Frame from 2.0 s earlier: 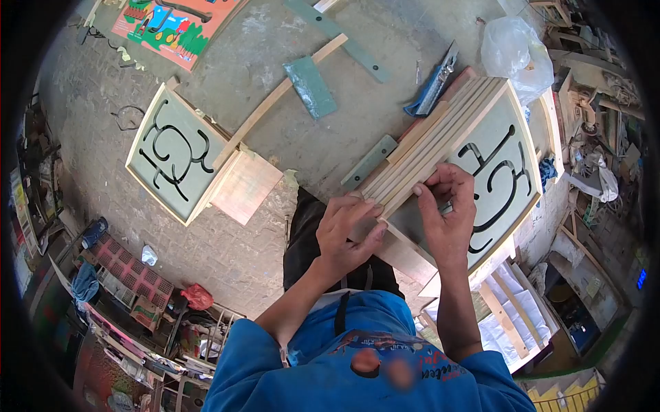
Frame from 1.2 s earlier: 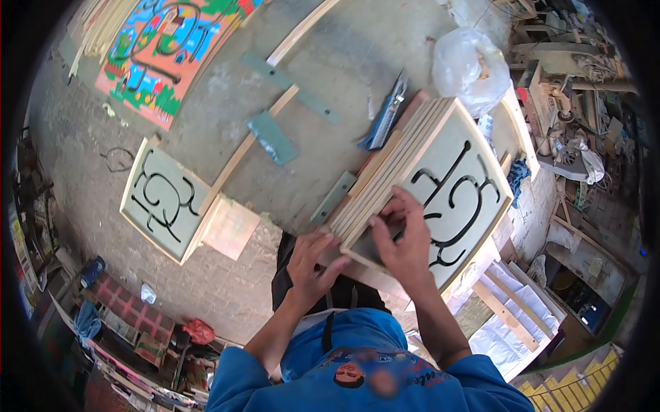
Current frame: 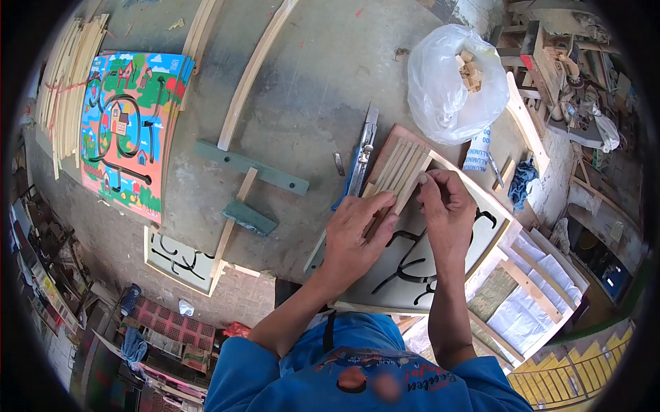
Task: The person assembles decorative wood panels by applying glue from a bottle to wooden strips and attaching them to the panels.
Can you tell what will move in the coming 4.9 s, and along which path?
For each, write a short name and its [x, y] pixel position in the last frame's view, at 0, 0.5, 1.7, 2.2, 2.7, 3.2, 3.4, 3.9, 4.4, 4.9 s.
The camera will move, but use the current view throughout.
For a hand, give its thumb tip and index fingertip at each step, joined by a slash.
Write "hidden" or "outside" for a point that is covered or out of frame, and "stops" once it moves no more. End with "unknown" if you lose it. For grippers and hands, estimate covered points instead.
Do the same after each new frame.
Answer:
left hand: [389, 221]/[391, 195] [387, 221]/[384, 194] [479, 325]/[486, 317] [475, 341]/[460, 336] [462, 334]/[451, 336] [427, 319]/[441, 316] stops
right hand: [425, 177]/[424, 180] [445, 189]/[441, 198] [496, 336]/[481, 321] [467, 360]/[466, 340] [451, 352]/[449, 347] [426, 323]/[441, 316] stops

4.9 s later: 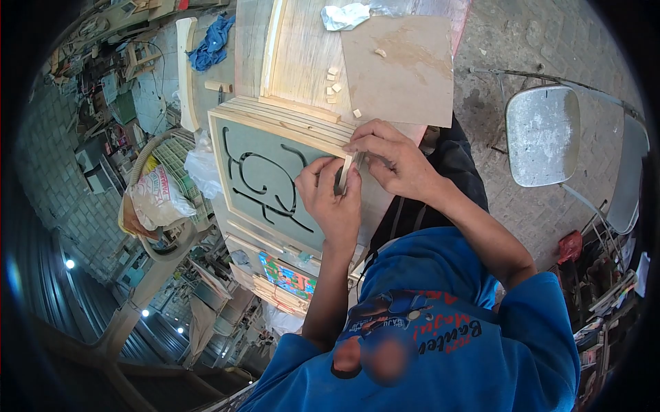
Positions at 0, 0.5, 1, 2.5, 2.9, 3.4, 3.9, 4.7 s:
left hand: [353, 171]/[344, 159] [289, 244]/[286, 237] [308, 273]/[295, 269] [322, 268]/[301, 270] [321, 270]/[299, 278] stops
right hand: [380, 162]/[353, 150] [440, 142]/[435, 143] [479, 175]/[459, 181] [329, 263]/[341, 249] [324, 266]/[313, 264] [324, 259]/[317, 259] stops

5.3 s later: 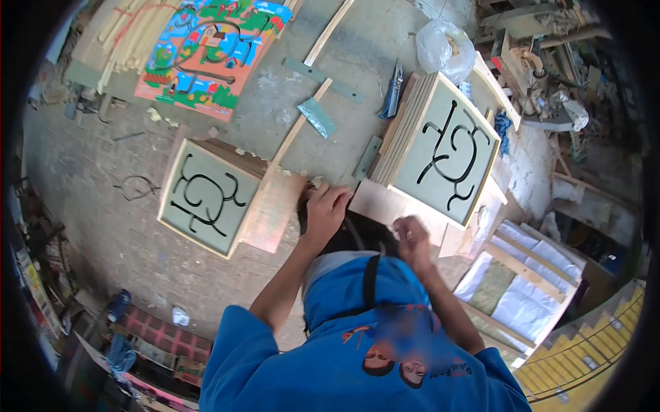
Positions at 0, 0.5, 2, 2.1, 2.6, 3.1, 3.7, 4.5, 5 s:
left hand: [347, 197]/[347, 192] [311, 254]/[313, 248] [334, 239]/[337, 232] [335, 239]/[337, 233] [339, 237]/[342, 231] [340, 236]/[343, 233] [335, 237]/[338, 234] [325, 235]/[323, 235] [311, 226]/[308, 224]
right hand: [396, 230]/[397, 226] [365, 246]/[367, 248] [361, 252]/[367, 248] [358, 249]/[363, 241] [355, 238]/[365, 241] [354, 241]/[364, 243] [353, 245]/[361, 248] [345, 251]/[353, 251] [330, 248]/[335, 251]

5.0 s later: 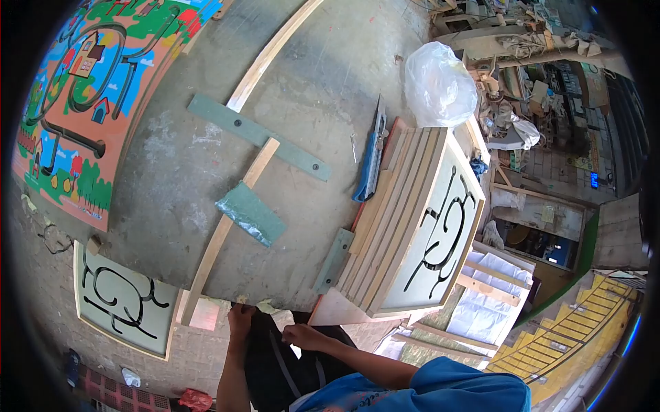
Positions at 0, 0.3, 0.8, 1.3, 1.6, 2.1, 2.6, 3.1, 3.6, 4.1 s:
blue utility knife: [372, 154] [372, 154] [372, 154] [372, 154] [372, 154] [372, 154] [372, 154] [372, 154] [372, 154] [373, 140]
left hand: [252, 309]/[249, 305] [243, 318]/[242, 316] [240, 325]/[239, 320] [292, 352]/[289, 351] [333, 299]/[331, 287] [339, 249]/[360, 222] [337, 246]/[350, 221] [338, 231]/[343, 218] [374, 211]/[372, 196] [388, 185]/[374, 157]
right hand: [282, 337]/[288, 337] [274, 347]/[286, 353] [282, 348]/[285, 345] [291, 347]/[293, 347] [295, 347]/[298, 352] [295, 343]/[293, 345] [292, 351]/[297, 349] [291, 354]/[291, 352] [370, 372]/[364, 370] [365, 365]/[357, 360]

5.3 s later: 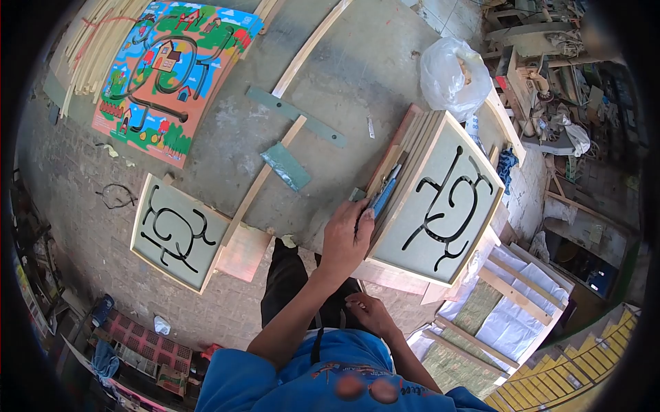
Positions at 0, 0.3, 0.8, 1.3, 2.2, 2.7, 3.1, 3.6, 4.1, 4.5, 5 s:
blue utility knife: [385, 195] [385, 190] [386, 190] [391, 189] [389, 194] [379, 201] [372, 212] [367, 96] [349, 99] stops
left hand: [369, 212]/[367, 201] [372, 209]/[367, 199] [380, 211]/[372, 199] [386, 211]/[379, 197] [383, 217]/[376, 203] [369, 223]/[365, 211] [360, 243]/[356, 227] [373, 128]/[362, 108] [341, 182]/[351, 160] [255, 285]/[247, 288] [259, 324]/[250, 324]
right hand: [353, 305]/[350, 300] [350, 304]/[348, 298] [350, 301]/[348, 295] [351, 300]/[348, 295] [349, 299]/[347, 294] [347, 299]/[345, 293] [346, 298]/[345, 292] [350, 302]/[349, 297] [395, 322]/[398, 321] [460, 298]/[446, 306] [463, 275]/[460, 275]

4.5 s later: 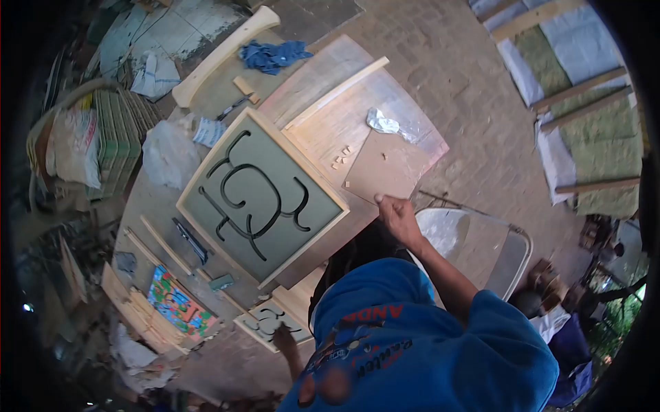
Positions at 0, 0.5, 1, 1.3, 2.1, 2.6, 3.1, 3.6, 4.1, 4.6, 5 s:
left hand: [283, 325]/[288, 328] [297, 343]/[297, 345] [278, 329]/[281, 331] [267, 333]/[270, 335] [264, 329]/[269, 330] [302, 321]/[308, 320] [314, 329]/[321, 326] [320, 334]/[327, 330] [300, 321]/[306, 317] [301, 323]/[305, 320] [336, 324]/[340, 322]
right hand: [376, 201]/[382, 218] [363, 171]/[364, 172] [324, 123]/[325, 127] [313, 115]/[317, 118] [309, 116]/[308, 114] [308, 117]/[311, 122] [306, 118]/[311, 121] [296, 120]/[310, 127] [298, 120]/[305, 127] [312, 111]/[324, 135] [356, 156]/[354, 165]

